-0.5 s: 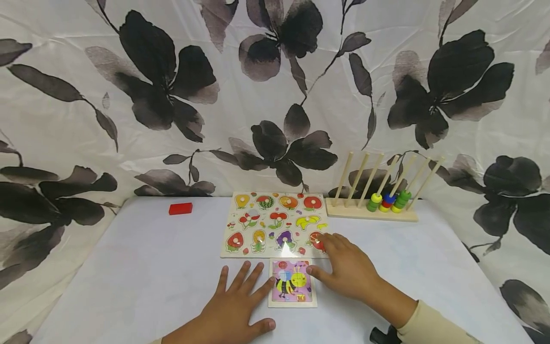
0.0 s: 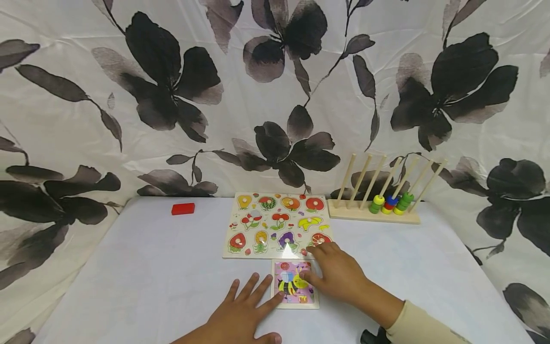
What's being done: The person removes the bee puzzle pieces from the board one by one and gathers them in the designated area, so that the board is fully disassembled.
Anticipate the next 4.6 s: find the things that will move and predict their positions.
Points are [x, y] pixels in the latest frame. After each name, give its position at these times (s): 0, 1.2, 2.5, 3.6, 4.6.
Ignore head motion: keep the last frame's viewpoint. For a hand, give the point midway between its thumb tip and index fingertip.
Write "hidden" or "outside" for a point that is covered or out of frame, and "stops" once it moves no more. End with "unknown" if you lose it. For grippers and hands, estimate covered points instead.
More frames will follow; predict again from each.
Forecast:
pink corner puzzle piece with red mark: [282, 268] [282, 267] [282, 267] [300, 264] [330, 263]
right hand: [296, 260] [275, 268] [275, 267] [290, 264] [325, 263]

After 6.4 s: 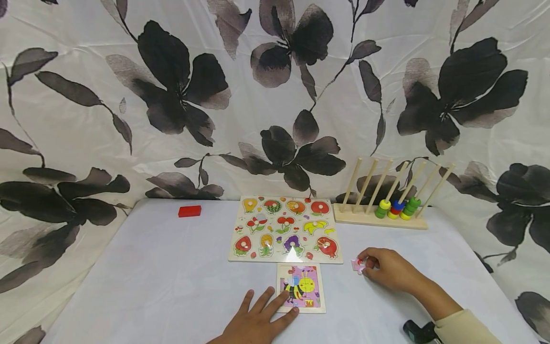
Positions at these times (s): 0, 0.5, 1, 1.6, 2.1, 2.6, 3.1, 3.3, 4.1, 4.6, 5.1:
right hand: [352, 265] [349, 263] [328, 265] [305, 271] [292, 271] [287, 274] stops

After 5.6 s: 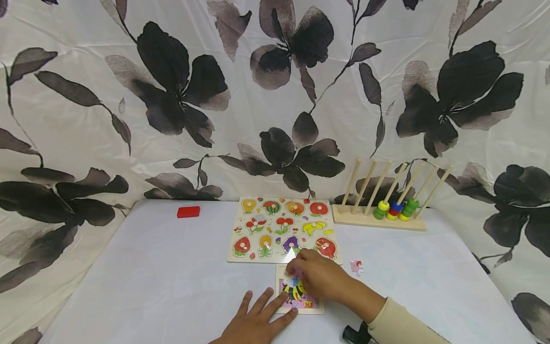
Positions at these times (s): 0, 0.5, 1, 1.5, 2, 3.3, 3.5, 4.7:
pink edge puzzle piece: [297, 273] [296, 271] [297, 271] [296, 271] [297, 271] [334, 269] [340, 268] [342, 280]
right hand: [286, 275] [288, 270] [288, 268] [292, 268] [292, 268] [330, 262] [336, 261] [337, 278]

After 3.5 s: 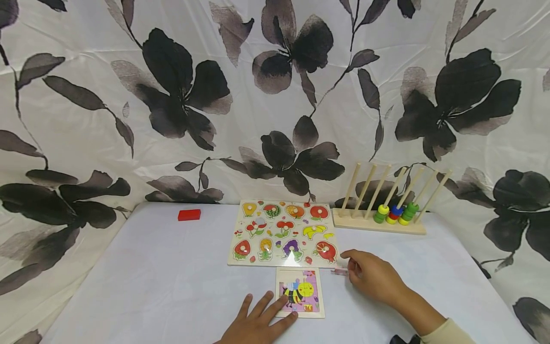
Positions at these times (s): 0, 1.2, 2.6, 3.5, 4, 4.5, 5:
pink edge puzzle piece: [340, 271] [342, 284] [376, 271] stops
right hand: [336, 264] [337, 281] [373, 274] [367, 272] [349, 269] [324, 273] [302, 280]

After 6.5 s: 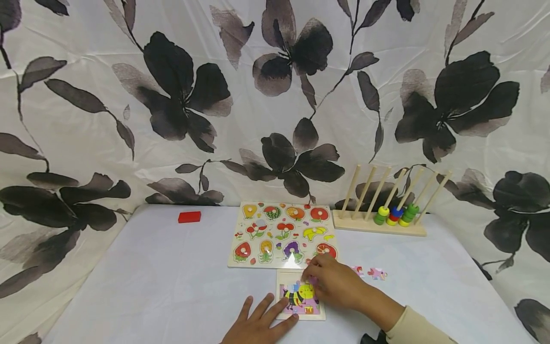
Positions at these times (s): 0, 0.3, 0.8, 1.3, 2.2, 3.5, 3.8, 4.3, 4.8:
pink corner puzzle piece with yellow tab: [311, 281] [317, 279] [331, 277] [353, 274] [377, 269] [394, 272] stops
right hand: [300, 282] [306, 280] [319, 276] [341, 270] [365, 267] [383, 271] [384, 272] [385, 271] [373, 267]

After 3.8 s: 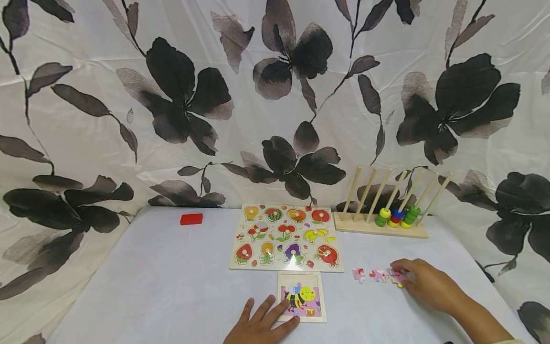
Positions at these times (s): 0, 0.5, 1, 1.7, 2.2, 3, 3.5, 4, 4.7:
right hand: [386, 274] [386, 274] [374, 269] [326, 276] [304, 285] [285, 292] stops

